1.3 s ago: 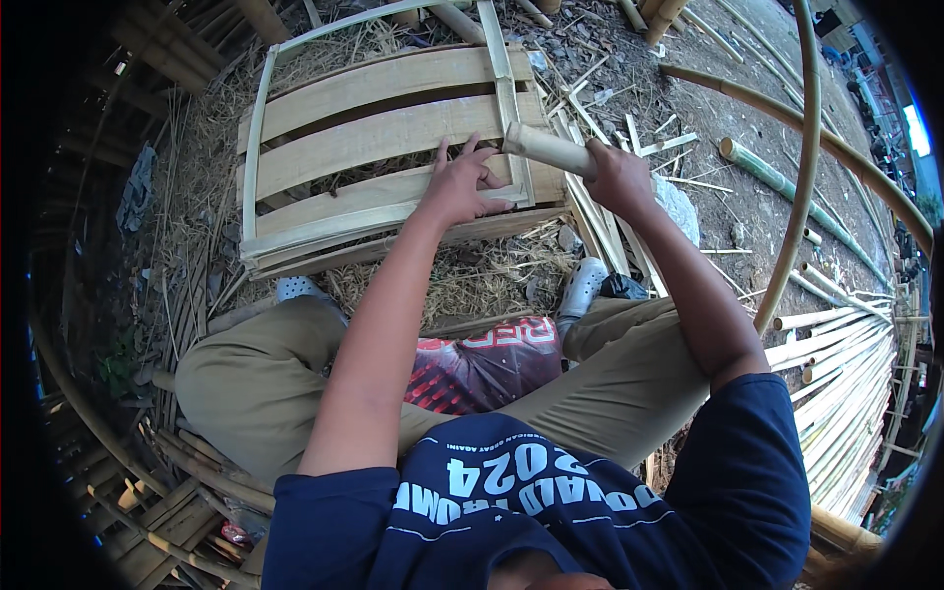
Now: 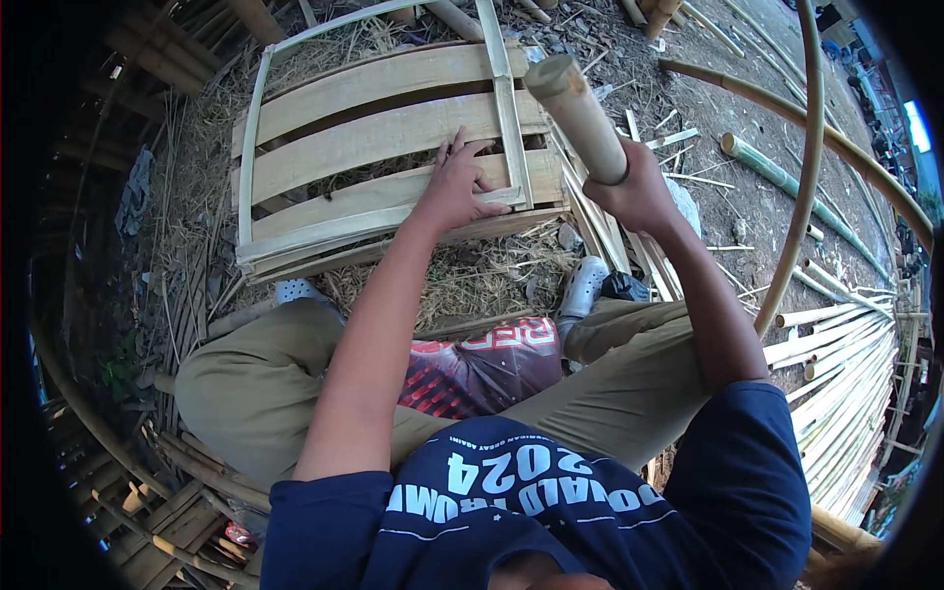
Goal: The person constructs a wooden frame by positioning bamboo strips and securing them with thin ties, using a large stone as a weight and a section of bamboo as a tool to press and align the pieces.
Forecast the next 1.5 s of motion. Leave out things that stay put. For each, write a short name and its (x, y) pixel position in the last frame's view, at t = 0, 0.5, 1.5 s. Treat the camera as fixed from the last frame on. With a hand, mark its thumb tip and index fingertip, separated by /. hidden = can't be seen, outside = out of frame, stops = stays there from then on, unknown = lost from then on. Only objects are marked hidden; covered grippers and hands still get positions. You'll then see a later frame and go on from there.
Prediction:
short thick bamboo section: (583, 124) (571, 139) (565, 170)
right hand: (593, 199)/(591, 177) (599, 205)/(602, 191) (603, 211)/(604, 192)

